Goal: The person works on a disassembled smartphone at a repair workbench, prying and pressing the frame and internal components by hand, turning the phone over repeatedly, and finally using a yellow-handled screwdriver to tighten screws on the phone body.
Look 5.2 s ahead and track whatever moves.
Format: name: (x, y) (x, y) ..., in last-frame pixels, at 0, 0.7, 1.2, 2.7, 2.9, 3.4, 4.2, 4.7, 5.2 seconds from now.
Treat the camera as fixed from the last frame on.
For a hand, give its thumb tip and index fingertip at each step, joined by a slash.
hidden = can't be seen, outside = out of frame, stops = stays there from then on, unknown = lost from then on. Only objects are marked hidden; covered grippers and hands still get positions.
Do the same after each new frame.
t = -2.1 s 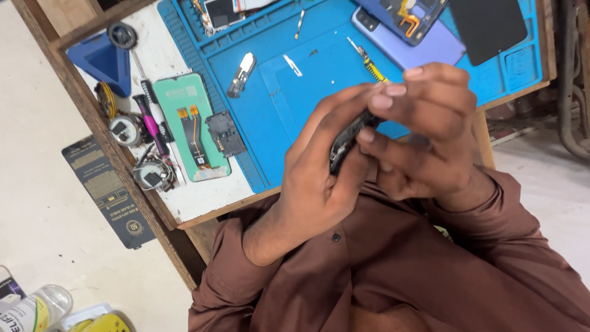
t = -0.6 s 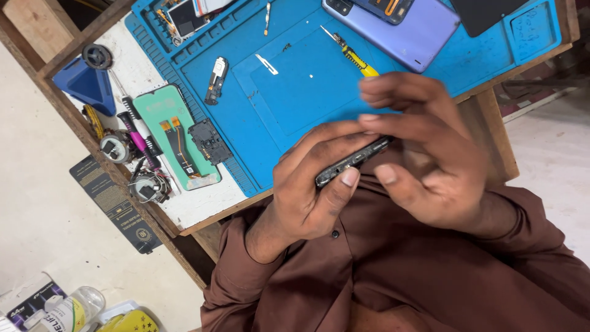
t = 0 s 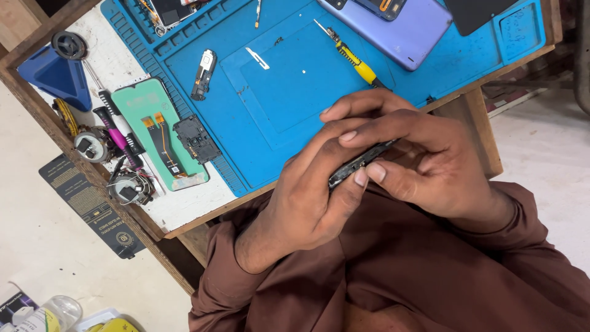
disassembled black smartphone: (362, 162) (362, 157) (359, 157) (360, 147) (358, 148) (354, 149) (348, 150) (344, 151) (346, 141)
left hand: (366, 171)/(364, 142) (366, 167)/(364, 134) (365, 163)/(363, 127) (362, 156)/(363, 126) (362, 159)/(362, 126) (360, 157)/(363, 125) (356, 156)/(361, 123) (353, 156)/(361, 126) (349, 154)/(357, 119)
right hand: (371, 173)/(353, 147) (370, 167)/(353, 145) (368, 164)/(351, 145) (371, 158)/(355, 137) (368, 161)/(355, 144) (367, 158)/(354, 143) (362, 157)/(349, 139) (354, 152)/(348, 135) (357, 136)/(345, 126)

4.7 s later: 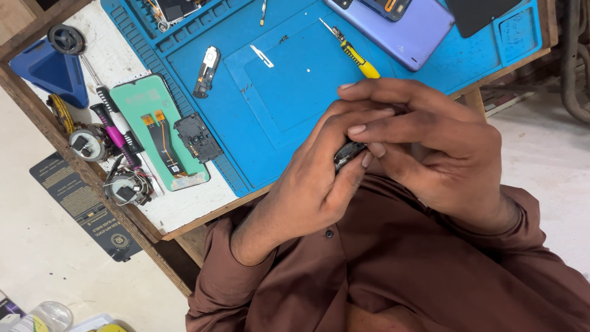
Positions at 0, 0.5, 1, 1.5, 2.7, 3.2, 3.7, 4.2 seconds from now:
disassembled black smartphone: (356, 148) (357, 138) (358, 138) (359, 136) (356, 134) stops
left hand: (363, 153)/(372, 123) (359, 151)/(368, 116) (361, 150)/(370, 117) (360, 147)/(365, 119) (361, 144)/(367, 118) (362, 143)/(365, 117) (359, 142)/(360, 113) (358, 143)/(361, 114)
right hand: (366, 149)/(362, 131) (369, 133)/(360, 122) (368, 140)/(362, 126) (370, 139)/(362, 121) (367, 131)/(361, 118) (370, 129)/(360, 117) (356, 130)/(355, 113) (365, 130)/(356, 117)

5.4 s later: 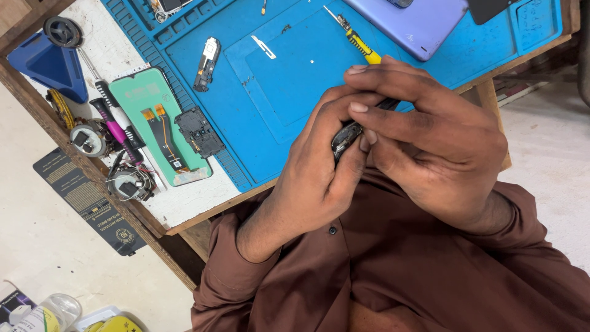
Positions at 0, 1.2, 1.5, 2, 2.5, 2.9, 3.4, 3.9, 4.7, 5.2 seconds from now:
disassembled black smartphone: (357, 129) (348, 125) (345, 125) (336, 112) (335, 109) (333, 106) (327, 106) (327, 105) (323, 107) (322, 106)
left hand: (364, 137)/(365, 104) (356, 133)/(350, 95) (354, 133)/(345, 95) (348, 121)/(339, 83) (349, 116)/(338, 88) (344, 122)/(336, 83) (343, 117)/(330, 85) (344, 115)/(328, 86) (343, 118)/(326, 92) (342, 119)/(321, 93)
right hand: (362, 128)/(359, 110) (353, 117)/(348, 107) (348, 106)/(343, 99) (340, 101)/(333, 85) (343, 98)/(337, 84) (343, 95)/(334, 90) (327, 92)/(326, 90) (341, 101)/(331, 91) (338, 96)/(323, 92) (336, 96)/(319, 91)

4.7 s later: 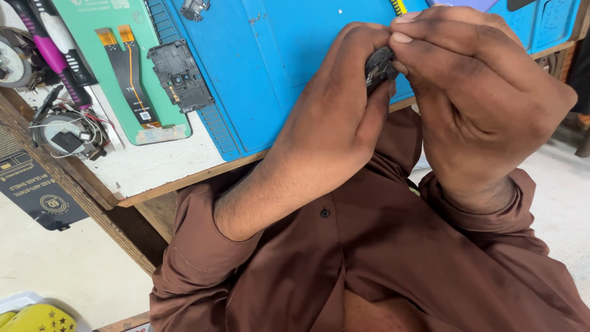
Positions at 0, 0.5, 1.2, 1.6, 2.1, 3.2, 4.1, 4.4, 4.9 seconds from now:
disassembled black smartphone: (381, 66) (376, 65) (371, 60) (377, 81) (380, 74) (429, 89) (411, 74) (422, 71) (423, 69)
left hand: (392, 85)/(388, 47) (388, 86)/(379, 47) (385, 75)/(379, 32) (393, 64)/(399, 31) (393, 62)/(392, 29) (402, 89)/(416, 68) (404, 72)/(412, 36) (408, 82)/(420, 44) (406, 81)/(418, 43)
right hand: (408, 54)/(399, 44) (401, 55)/(391, 43) (386, 46)/(385, 32) (416, 37)/outside (410, 50)/(396, 3) (459, 103)/(453, 42) (423, 75)/(407, 67) stops

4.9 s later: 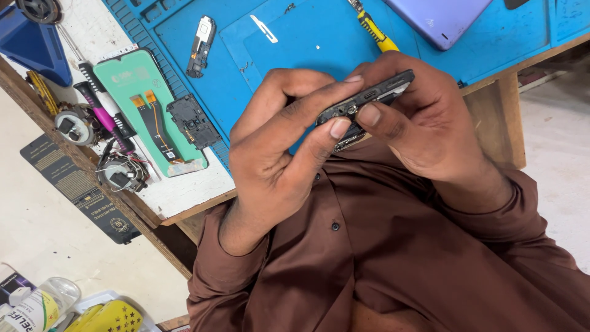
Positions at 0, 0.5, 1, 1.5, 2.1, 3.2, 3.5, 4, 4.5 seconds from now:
disassembled black smartphone: (362, 105) (362, 104) (367, 107) (375, 112) (374, 112) (378, 99) (375, 116) (354, 90) (369, 101)
left hand: (343, 120)/(345, 87) (344, 117)/(346, 88) (348, 125)/(350, 91) (350, 132)/(355, 91) (349, 129)/(356, 94) (358, 106)/(355, 80) (347, 131)/(369, 81) (336, 86)/(339, 60) (344, 102)/(332, 85)
right hand: (366, 112)/(356, 105) (364, 115)/(356, 104) (368, 119)/(361, 101) (368, 134)/(367, 115) (363, 131)/(366, 113) (382, 101)/(404, 85) (393, 114)/(406, 86) (366, 77)/(370, 48) (369, 85)/(367, 66)

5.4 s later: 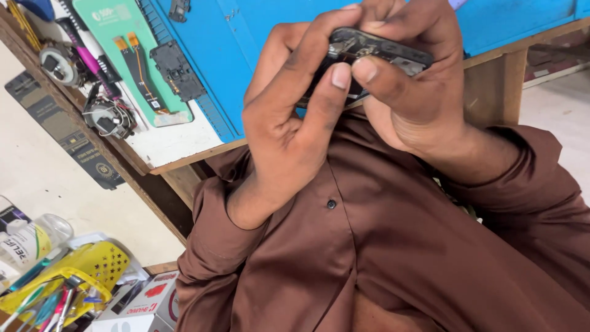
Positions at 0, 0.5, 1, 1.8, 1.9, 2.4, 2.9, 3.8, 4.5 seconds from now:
disassembled black smartphone: (369, 60) (360, 76) (355, 89) (360, 100) (359, 99) (360, 99) (362, 103) (361, 105) (362, 113)
left hand: (347, 68)/(340, 30) (353, 86)/(344, 56) (353, 101)/(344, 76) (354, 108)/(345, 83) (354, 107)/(345, 81) (354, 107)/(345, 82) (354, 112)/(348, 86) (354, 117)/(347, 88) (355, 119)/(347, 97)
right hand: (359, 69)/(386, 42) (353, 91)/(387, 49) (350, 107)/(375, 72) (344, 109)/(371, 79) (344, 107)/(370, 77) (342, 106)/(369, 81) (346, 107)/(371, 82) (345, 115)/(371, 88) (343, 121)/(374, 95)

